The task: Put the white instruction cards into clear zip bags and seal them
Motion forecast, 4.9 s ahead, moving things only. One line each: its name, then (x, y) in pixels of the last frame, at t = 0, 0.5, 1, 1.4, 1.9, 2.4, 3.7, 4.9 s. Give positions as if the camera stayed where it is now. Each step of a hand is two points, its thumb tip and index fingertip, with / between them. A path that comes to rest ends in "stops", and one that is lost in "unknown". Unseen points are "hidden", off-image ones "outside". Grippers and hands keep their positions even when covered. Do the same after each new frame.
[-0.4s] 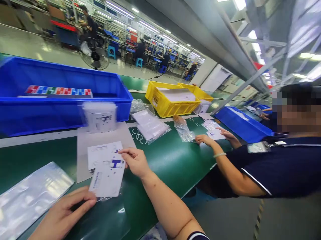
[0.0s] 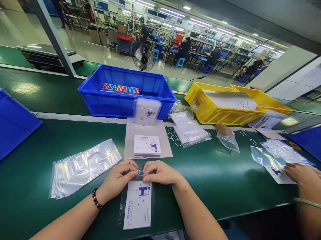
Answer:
clear zip bag: (136, 200) (132, 198) (129, 204) (131, 204) (131, 204) (131, 204) (131, 204) hidden
clear zip bag: (86, 167) (86, 167) (86, 167) (85, 165) (123, 192) (122, 192) (129, 201) (135, 196)
white instruction card: (147, 144) (147, 144) (147, 144) (147, 144) (147, 144) (147, 144) (151, 142) (135, 200)
left hand: (138, 170)/(138, 177) (137, 168)/(133, 174) (136, 170)/(135, 173) (108, 159)/(113, 152) (136, 163)/(132, 173) (136, 167)/(130, 177) (134, 176)/(131, 180) (137, 169)/(132, 175)
right hand: (143, 181)/(143, 182) (142, 169)/(145, 170) (140, 172)/(142, 176) (142, 165)/(143, 170) (139, 167)/(132, 162) (139, 166)/(140, 175) (164, 144)/(163, 141) (143, 167)/(145, 171)

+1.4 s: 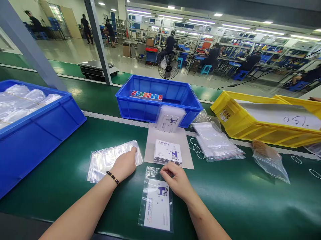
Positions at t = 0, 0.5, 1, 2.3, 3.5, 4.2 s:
clear zip bag: (111, 159) (142, 193) (141, 192) (148, 202) (157, 198) (157, 200)
white instruction card: (168, 151) (168, 151) (168, 151) (172, 149) (157, 202) (157, 205)
left hand: (131, 158)/(135, 152) (157, 167)/(152, 176) (157, 171)/(150, 179) (154, 179)/(151, 183) (158, 172)/(152, 177) (134, 157)/(133, 155)
right hand: (163, 170)/(162, 175) (159, 171)/(152, 165) (159, 171)/(159, 180) (185, 154)/(184, 150) (163, 173)/(165, 177) (167, 167)/(165, 169)

